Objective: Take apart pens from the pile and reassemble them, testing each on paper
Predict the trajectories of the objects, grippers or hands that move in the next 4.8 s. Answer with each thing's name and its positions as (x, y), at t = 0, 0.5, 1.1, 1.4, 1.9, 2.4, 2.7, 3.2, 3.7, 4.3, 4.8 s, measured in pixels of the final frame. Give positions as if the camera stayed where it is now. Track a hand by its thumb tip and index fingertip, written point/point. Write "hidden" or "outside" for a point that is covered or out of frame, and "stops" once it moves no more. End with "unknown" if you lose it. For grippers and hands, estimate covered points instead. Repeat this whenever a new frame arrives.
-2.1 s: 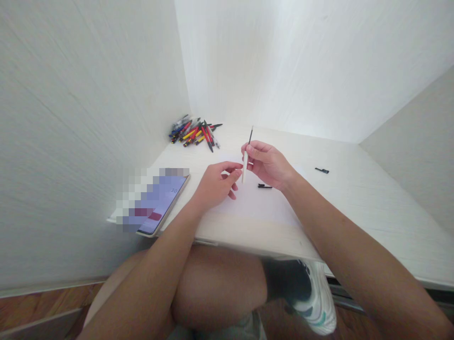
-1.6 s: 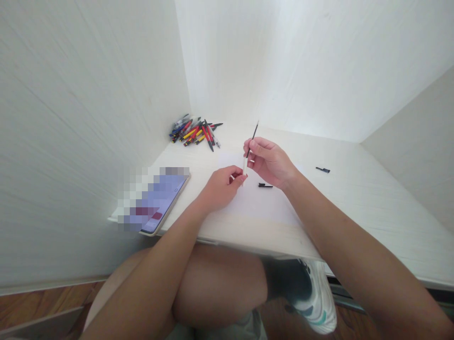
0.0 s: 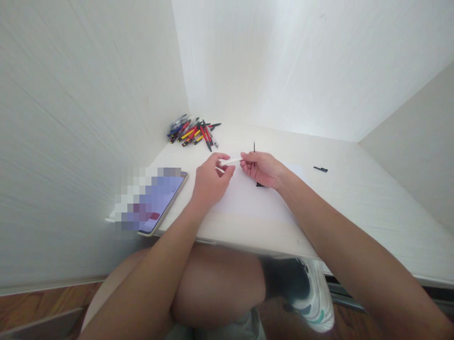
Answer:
white pen barrel: (231, 161) (244, 150) (237, 154) (223, 175) (230, 167) (235, 160) (242, 152) (238, 165) (252, 169) (275, 189) (274, 185)
thin black ink refill: (254, 155) (271, 142) (269, 137) (254, 142) (265, 134) (270, 132) (277, 131) (260, 139) (256, 146) (256, 147) (237, 153)
left hand: (232, 168)/(229, 159) (233, 178)/(233, 168) (214, 157)/(231, 162) (215, 162)/(227, 161) (212, 160)/(227, 160) (211, 159)/(227, 159) (217, 159)/(228, 163) (239, 163)/(241, 173) (248, 171)/(246, 184) (270, 189)/(269, 206) (270, 186)/(267, 207)
right hand: (238, 155)/(246, 156) (252, 141)/(262, 144) (246, 143)/(267, 148) (229, 162)/(256, 157) (239, 149)/(265, 150) (243, 145)/(269, 146) (252, 140)/(275, 144) (246, 137)/(262, 150) (254, 144)/(248, 141) (257, 137)/(246, 149) (232, 149)/(230, 154)

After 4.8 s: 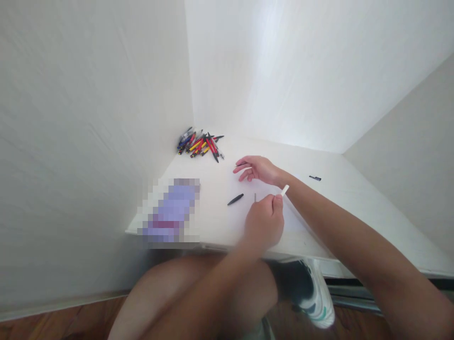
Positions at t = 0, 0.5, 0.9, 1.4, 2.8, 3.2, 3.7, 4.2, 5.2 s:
right hand: (241, 161)/(237, 166) (232, 166)/(233, 169) (232, 168)/(232, 170) stops

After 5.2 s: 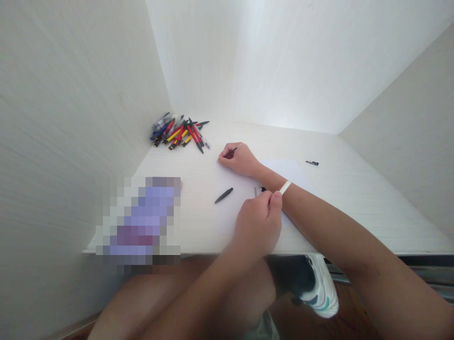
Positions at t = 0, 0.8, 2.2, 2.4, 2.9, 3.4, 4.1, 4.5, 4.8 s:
white pen barrel: (283, 190) (282, 190) (282, 191) (282, 190) (283, 191) (282, 191) (283, 192) (274, 187) (256, 184)
thin black ink refill: (231, 151) (233, 151) (235, 150) (234, 150) (234, 150) (234, 150) (237, 147) (237, 140) (237, 138)
left hand: (279, 191)/(273, 214) (277, 191)/(273, 213) (279, 192)/(273, 214) (278, 191)/(273, 214) (279, 191)/(273, 215) (278, 191)/(273, 215) (278, 192)/(272, 215) (269, 186)/(265, 209) (253, 179)/(252, 201)
right hand: (221, 160)/(221, 161) (222, 159)/(224, 159) (225, 159)/(225, 159) (225, 159)/(225, 160) (224, 159)/(225, 160) (224, 158)/(225, 159) (224, 155)/(229, 155) (226, 139)/(227, 147) (231, 134)/(230, 146)

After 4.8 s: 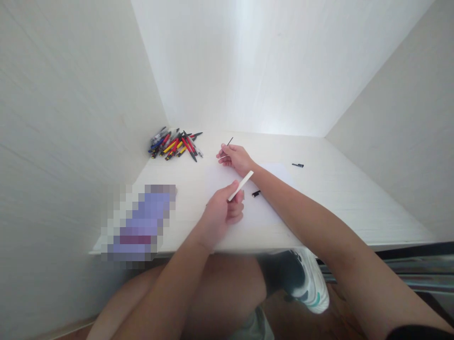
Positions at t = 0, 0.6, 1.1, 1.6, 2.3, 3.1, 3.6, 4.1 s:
white pen barrel: (240, 186) (209, 175) (154, 165) (170, 169) (173, 168) (174, 174) (172, 172) (169, 178)
thin black ink refill: (226, 146) (241, 136) (243, 132) (235, 144) (206, 183) (206, 189) (203, 193) (201, 206)
thin white pen plunger: hidden (221, 192) (174, 180) (185, 183) (195, 166) (193, 167) (192, 171) (189, 175)
small white pen clicker piece: hidden (215, 201) (170, 192) (181, 194) (189, 193) (191, 197) hidden hidden
left hand: (238, 181)/(237, 201) (208, 176)/(212, 188) (154, 168)/(156, 175) (168, 171)/(172, 174) (173, 168)/(183, 173) (175, 175)/(179, 180) (169, 173)/(180, 179) (167, 179)/(181, 179)
right hand: (220, 143)/(220, 154) (234, 125)/(238, 142) (234, 123)/(232, 146) (224, 139)/(222, 148) (189, 186)/(199, 186) (190, 196)/(203, 191) (191, 195)/(198, 198) (188, 195)/(183, 193)

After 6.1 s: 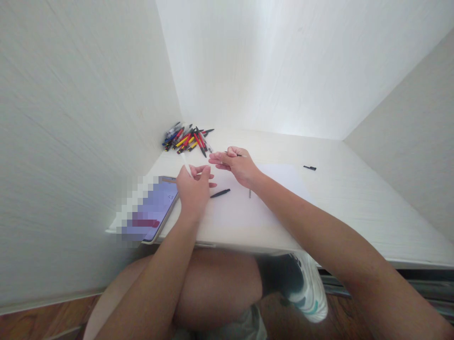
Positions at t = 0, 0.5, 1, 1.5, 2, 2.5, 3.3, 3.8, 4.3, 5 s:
white pen barrel: (187, 167) (194, 166) (193, 167) (192, 166) (193, 167) (185, 169) (190, 164) (228, 174) (210, 167) (212, 166)
thin white pen plunger: (211, 165) (216, 169) (216, 168) (216, 167) (216, 167) (211, 167) hidden hidden hidden (221, 156)
left hand: (211, 168)/(198, 173) (218, 170)/(206, 175) (218, 170)/(205, 175) (219, 170)/(206, 174) (218, 170)/(206, 174) (214, 166)/(197, 174) (207, 163)/(204, 170) (230, 173)/(235, 168) (214, 161)/(213, 160) (208, 164)/(211, 158)
right hand: (214, 154)/(233, 159) (209, 157)/(229, 162) (208, 158)/(230, 163) (211, 157)/(230, 162) (211, 157)/(230, 163) (209, 162)/(229, 165) (216, 164)/(222, 168) (225, 156)/(229, 160) unknown

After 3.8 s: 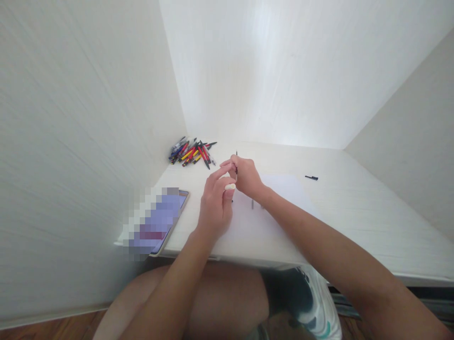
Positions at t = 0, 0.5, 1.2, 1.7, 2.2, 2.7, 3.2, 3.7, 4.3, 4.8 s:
white pen barrel: (230, 187) (214, 180) (216, 179) (215, 179) (217, 178) (212, 188) (212, 183) (212, 182) (219, 183) (221, 187)
thin black ink refill: (236, 165) (238, 165) (241, 165) (241, 165) (246, 158) (243, 162) (238, 165) (239, 165) (237, 165) (234, 161)
left hand: (233, 186)/(237, 181) (217, 174)/(216, 173) (211, 177)/(214, 171) (211, 175)/(214, 171) (216, 176)/(211, 176) (218, 180)/(209, 182) (212, 177)/(208, 174) (211, 176)/(208, 172) (217, 176)/(219, 173) (224, 180)/(222, 177)

